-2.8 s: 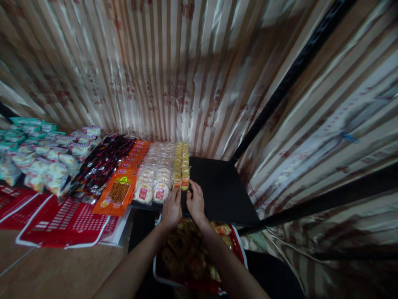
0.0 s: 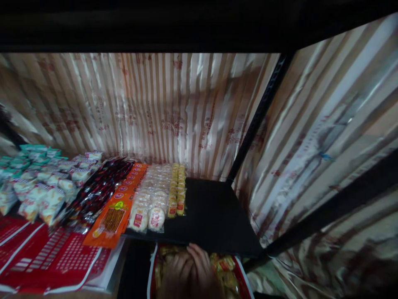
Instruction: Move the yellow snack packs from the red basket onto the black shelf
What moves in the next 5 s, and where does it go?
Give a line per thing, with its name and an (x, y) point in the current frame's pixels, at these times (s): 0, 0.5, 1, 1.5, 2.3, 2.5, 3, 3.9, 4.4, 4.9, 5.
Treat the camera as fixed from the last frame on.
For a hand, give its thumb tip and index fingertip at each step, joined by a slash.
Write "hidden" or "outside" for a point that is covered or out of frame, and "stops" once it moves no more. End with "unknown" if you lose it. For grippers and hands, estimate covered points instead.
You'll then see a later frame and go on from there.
yellow snack pack with red label: hidden hidden hidden (208, 296) (193, 245) (191, 239) (190, 233) (181, 212) stops
left hand: (184, 268)/(191, 260) outside outside (200, 288)/(204, 290) (189, 261)/(190, 250) (184, 255)/(184, 241) (183, 261)/(184, 242) (175, 236)/(179, 220) (175, 233)/(175, 214) (173, 234)/(174, 217) (174, 238)/(175, 223)
right hand: (194, 267)/(186, 252) outside outside/(197, 282) outside (195, 251)/(191, 244) (193, 245)/(194, 237) unknown

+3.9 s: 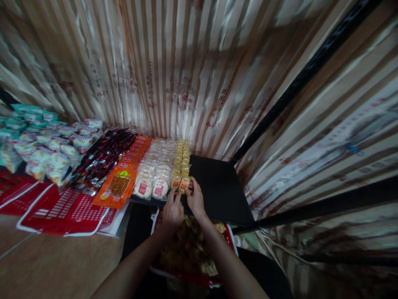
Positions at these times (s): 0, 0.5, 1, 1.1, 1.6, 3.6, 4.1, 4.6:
left hand: (178, 204)/(183, 191) (178, 202)/(179, 186) (176, 202)/(177, 188) (177, 205)/(178, 193) (193, 263)/(192, 258) (192, 238)/(191, 227) unknown
right hand: (188, 188)/(190, 176) (187, 187)/(187, 177) (190, 191)/(191, 183) (195, 199)/(194, 189) (203, 248)/(199, 245) (200, 233)/(194, 223) (196, 238)/(192, 219) (203, 228)/(198, 223)

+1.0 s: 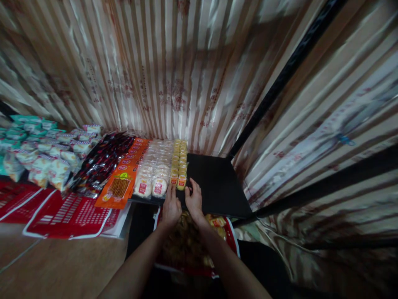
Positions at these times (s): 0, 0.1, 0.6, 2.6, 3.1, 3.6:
left hand: (176, 199)/(176, 186) (176, 202)/(177, 190) (195, 256)/(194, 252) (193, 233)/(192, 223) unknown
right hand: (188, 188)/(189, 180) (193, 195)/(192, 186) (204, 242)/(200, 239) (200, 228)/(195, 219) (197, 232)/(192, 215) (202, 222)/(197, 217)

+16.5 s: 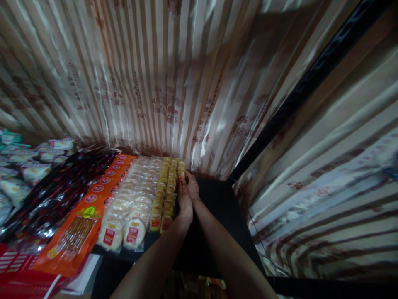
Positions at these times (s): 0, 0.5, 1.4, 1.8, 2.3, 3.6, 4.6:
yellow snack pack with red label: hidden hidden hidden hidden hidden (181, 285) (184, 186)
right hand: (184, 180)/(184, 172) (189, 205)/(187, 196) (189, 293)/(180, 277) (189, 287)/(183, 275) outside/(179, 296) outside (187, 197)/(185, 190)

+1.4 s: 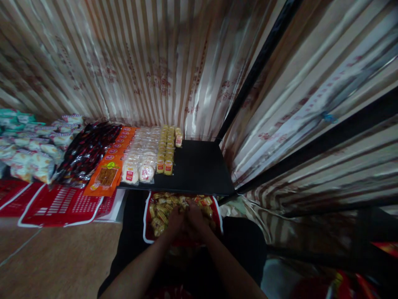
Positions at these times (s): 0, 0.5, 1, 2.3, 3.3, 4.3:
yellow snack pack with red label: hidden hidden hidden (182, 200) (182, 148) (180, 146)
right hand: (188, 206)/(182, 201) (188, 205)/(184, 201) (187, 211)/(182, 207) (185, 206)/(182, 200) (185, 152)/(183, 148) (185, 147)/(182, 140)

